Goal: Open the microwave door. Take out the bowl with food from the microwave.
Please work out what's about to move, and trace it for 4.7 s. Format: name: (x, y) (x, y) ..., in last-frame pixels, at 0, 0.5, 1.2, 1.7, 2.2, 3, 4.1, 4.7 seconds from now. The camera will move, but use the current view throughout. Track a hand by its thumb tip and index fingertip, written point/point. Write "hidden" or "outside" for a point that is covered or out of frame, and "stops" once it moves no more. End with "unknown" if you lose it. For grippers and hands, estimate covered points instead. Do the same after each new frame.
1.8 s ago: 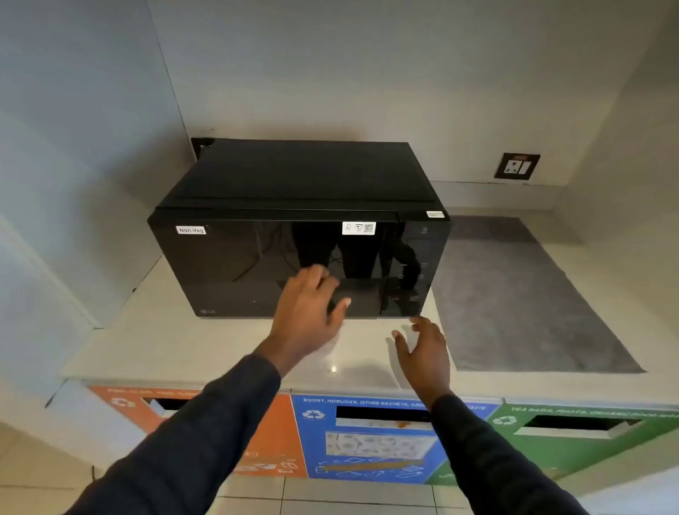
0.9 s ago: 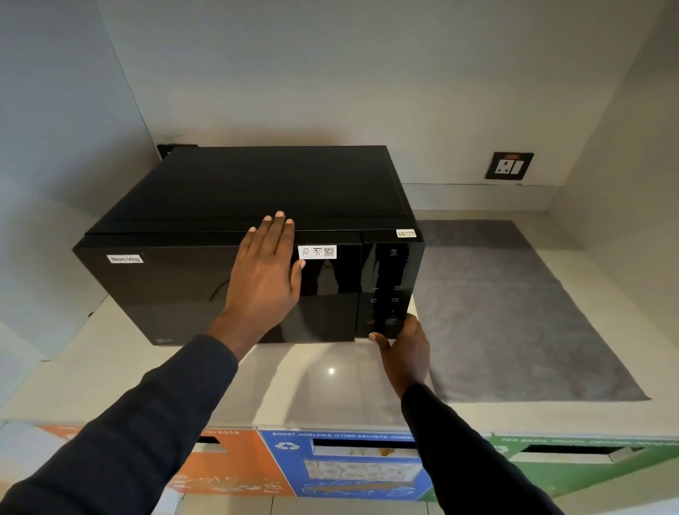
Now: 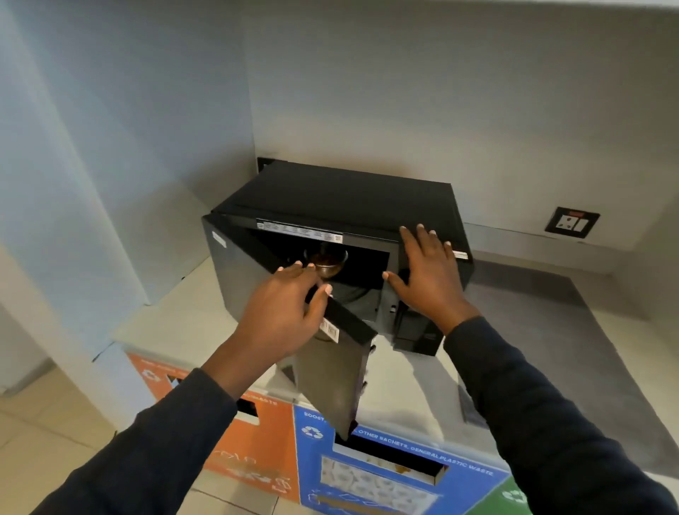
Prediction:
black microwave door: (292, 327) (197, 366) (141, 339) (160, 311) stops
glass bowl of orange food: (327, 262) (327, 262) (327, 262) (327, 262) (327, 262) (327, 262) (321, 279) (357, 329)
left hand: (326, 286)/(322, 289) (213, 298)/(213, 257) (182, 314)/(166, 274) (254, 336)/(215, 282) (277, 320)/(264, 310) (311, 280)/(296, 259) (308, 284)/(307, 272) (334, 328)/(328, 314)
right hand: (385, 271)/(407, 227) (371, 281)/(397, 229) (367, 285)/(396, 231) (354, 299)/(386, 251) (313, 328)/(351, 305) (328, 283)/(342, 271) (329, 292)/(334, 274) (374, 340)/(387, 327)

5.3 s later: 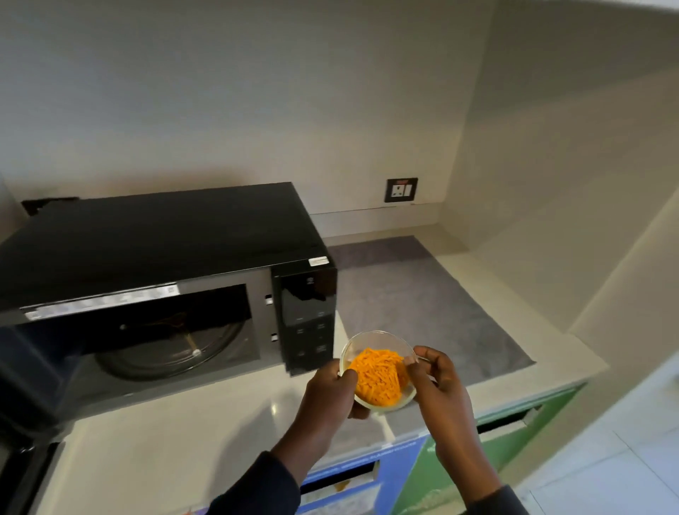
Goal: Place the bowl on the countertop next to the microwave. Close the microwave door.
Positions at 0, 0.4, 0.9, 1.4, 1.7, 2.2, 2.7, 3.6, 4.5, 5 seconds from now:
black microwave door: (19, 480) (19, 480) (19, 480) (19, 480) (19, 480) (19, 480) (19, 480) outside (153, 368) (151, 356)
glass bowl of orange food: (378, 372) (428, 327) (426, 296) (412, 286) (412, 287) stops
left hand: (351, 374)/(358, 366) (409, 334)/(411, 325) (409, 299)/(402, 292) (396, 289)/(390, 282) (401, 285)/(386, 273) (438, 266)/(437, 259) (278, 270)/(285, 260) outside (206, 309)/(176, 252) (211, 283)/(180, 249)
right hand: (408, 359)/(413, 352) (443, 339)/(444, 326) (438, 294)/(439, 284) (426, 284)/(427, 274) (424, 285)/(435, 279) (438, 268)/(446, 250) (298, 259)/(310, 221) (242, 331)/(264, 279) (244, 314)/(276, 263) (267, 286)/(280, 262)

